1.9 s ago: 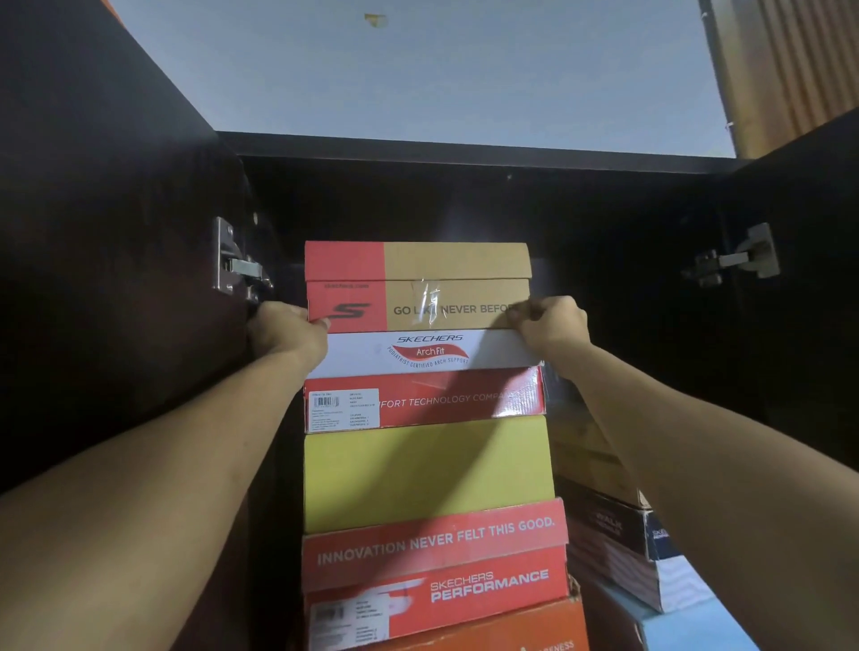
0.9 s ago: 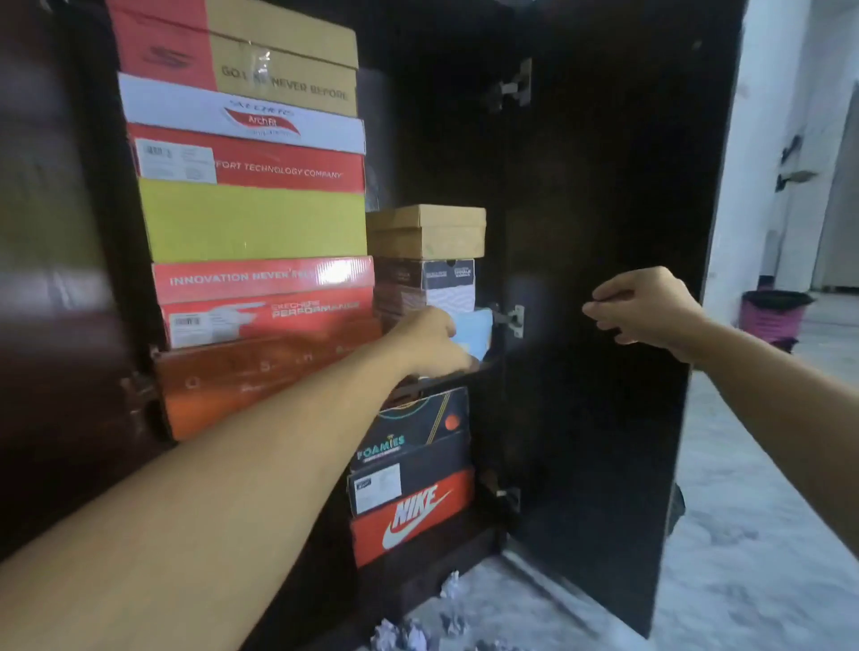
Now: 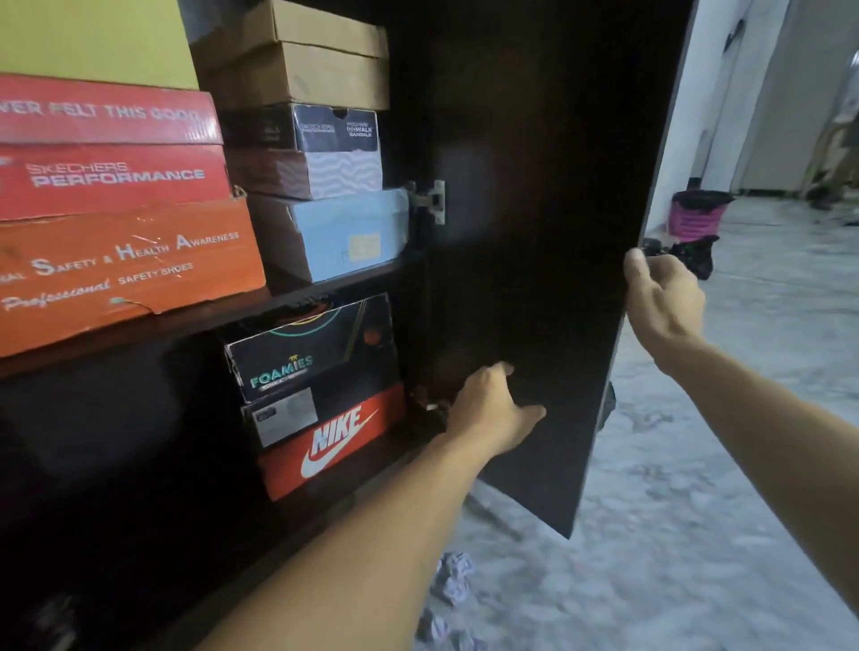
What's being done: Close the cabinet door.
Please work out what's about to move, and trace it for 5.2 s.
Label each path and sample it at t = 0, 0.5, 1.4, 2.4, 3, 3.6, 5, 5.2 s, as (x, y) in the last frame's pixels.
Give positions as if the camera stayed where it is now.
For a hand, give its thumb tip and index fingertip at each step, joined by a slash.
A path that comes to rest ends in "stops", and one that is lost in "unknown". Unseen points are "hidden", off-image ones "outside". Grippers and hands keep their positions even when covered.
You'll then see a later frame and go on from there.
dark wooden cabinet door: (537, 215) (447, 206) (343, 189) (330, 174) (255, 86) stops
left hand: (542, 402)/(508, 362) (483, 393)/(464, 367) (318, 405)/(295, 313) (302, 385)/(263, 303) outside unknown
right hand: (637, 247)/(630, 270) (471, 281)/(477, 304) (366, 321)/(335, 229) (324, 343)/(292, 271) outside unknown

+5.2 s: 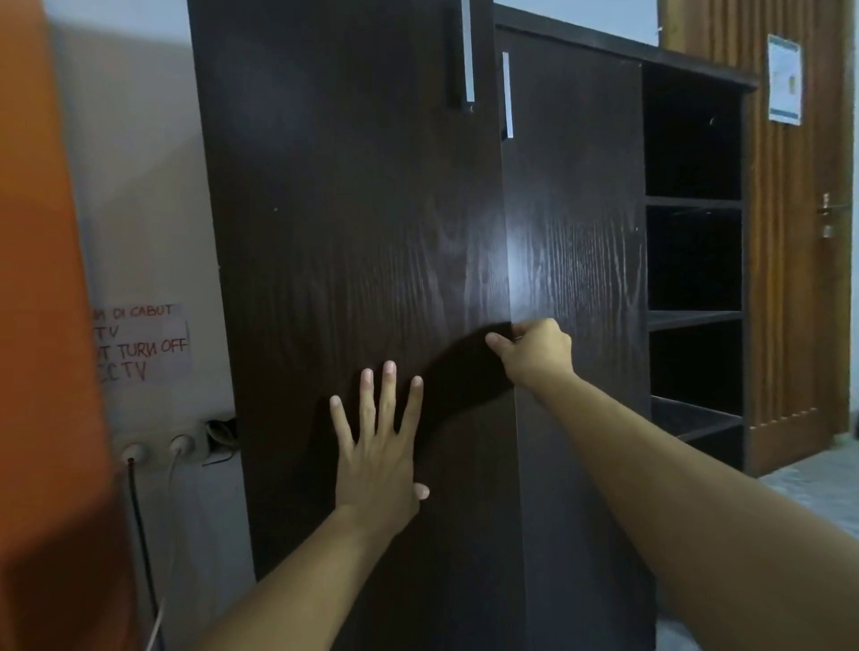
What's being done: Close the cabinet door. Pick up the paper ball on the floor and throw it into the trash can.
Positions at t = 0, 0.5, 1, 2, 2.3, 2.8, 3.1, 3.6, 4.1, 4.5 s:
dark wooden cabinet door: (369, 315) (356, 319) (438, 633) stops
trash can with black liner: (786, 610) (786, 610) (786, 610) (811, 633) outside outside outside stops
left hand: (432, 477)/(407, 372) (398, 453)/(405, 360) (454, 476)/(456, 392) outside/(758, 616) outside/(755, 634) outside outside outside outside outside
right hand: (493, 332)/(507, 341) (455, 442)/(457, 369) (514, 477)/(510, 435) outside outside outside outside outside outside outside

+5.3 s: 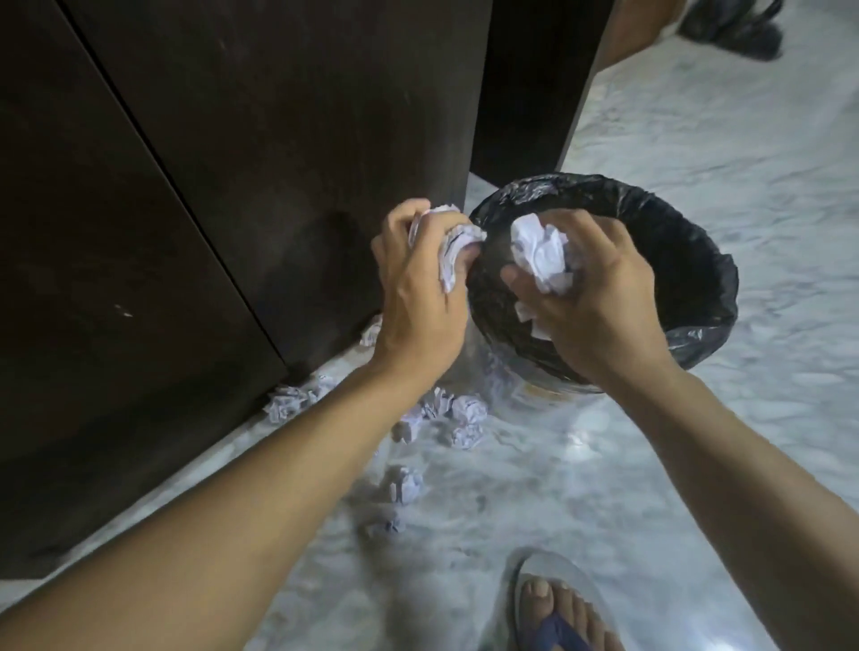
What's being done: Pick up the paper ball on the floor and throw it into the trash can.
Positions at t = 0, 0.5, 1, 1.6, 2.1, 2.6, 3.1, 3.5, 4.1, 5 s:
handful of crumpled paper balls: (450, 244) (570, 298) hidden hidden hidden hidden hidden hidden hidden hidden
handful of crumpled paper balls: (541, 255) (599, 321) hidden hidden hidden hidden hidden hidden hidden hidden
handful of crumpled paper balls: (331, 441) (331, 441) (331, 441) (331, 441) (324, 429) (340, 445) (336, 397) (467, 207) hidden hidden
handful of crumpled paper balls: (460, 416) (460, 416) (460, 416) (460, 416) (449, 416) (448, 433) (431, 403) (589, 232) (583, 317) hidden
left hand: (462, 250)/(465, 235) (596, 214)/(566, 180) (449, 179)/(478, 208) (359, 457)/(302, 406) (369, 459)/(342, 411) (364, 469)/(367, 436) (354, 415)/(362, 385) (475, 235)/(477, 201) (514, 244)/(495, 212) (400, 522)/(339, 425)
right hand: (509, 266)/(529, 222) (592, 278)/(632, 208) (554, 288)/(564, 242) (439, 453)/(435, 380) (438, 468)/(429, 403) (424, 475)/(421, 436) (420, 435)/(408, 389) (543, 248)/(562, 187) (604, 264)/(604, 237) (416, 474)/(408, 406)

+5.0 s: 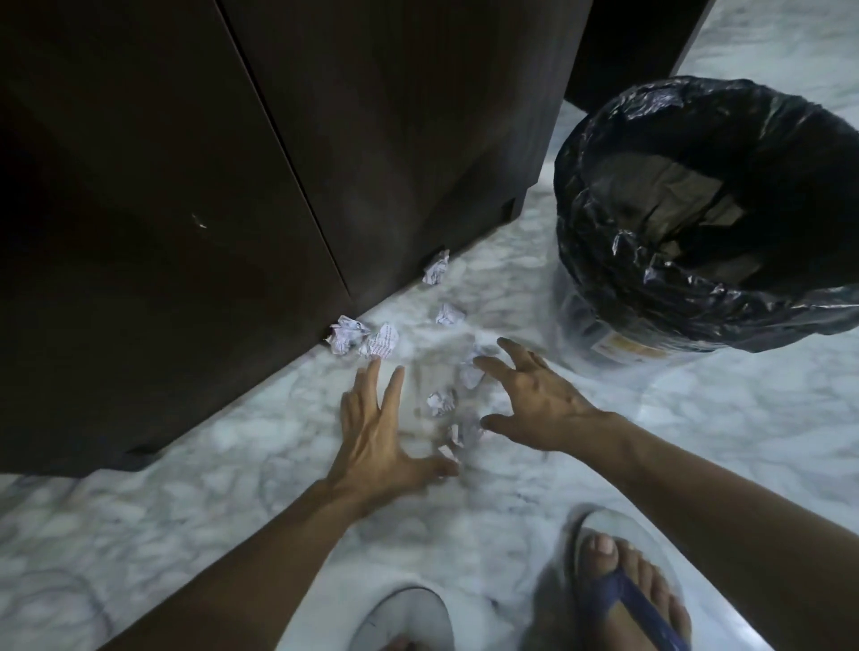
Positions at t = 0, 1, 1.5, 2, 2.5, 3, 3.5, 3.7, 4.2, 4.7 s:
trash can with black liner: (705, 226) (705, 226) (705, 226) (705, 226) (705, 226) (705, 226) (705, 226) (705, 226) (677, 236) (672, 185)
handful of crumpled paper balls: (360, 337) (359, 331) (366, 336) (377, 335) (399, 363) (400, 381) (542, 92) (718, 73) (680, 244) (680, 244)
handful of crumpled paper balls: (436, 268) (436, 268) (439, 283) (454, 310) (454, 320) (478, 337) (801, 36) outside (733, 237) (733, 237)
left hand: (462, 465)/(400, 363) (445, 381)/(378, 321) (423, 373)/(387, 335) (449, 368)/(417, 332) (419, 381)/(414, 364) (387, 409)/(405, 375) (548, 116)/(530, 83) (741, 92)/(714, 40) (754, 249)/(618, 148) (725, 178)/(616, 104)
right hand: (478, 420)/(472, 351) (442, 358)/(441, 305) (425, 328)/(422, 274) (455, 342)/(447, 307) (447, 352)/(434, 319) (476, 361)/(463, 336) (770, 36)/outside outside (768, 269)/outside (723, 208)/(828, 171)

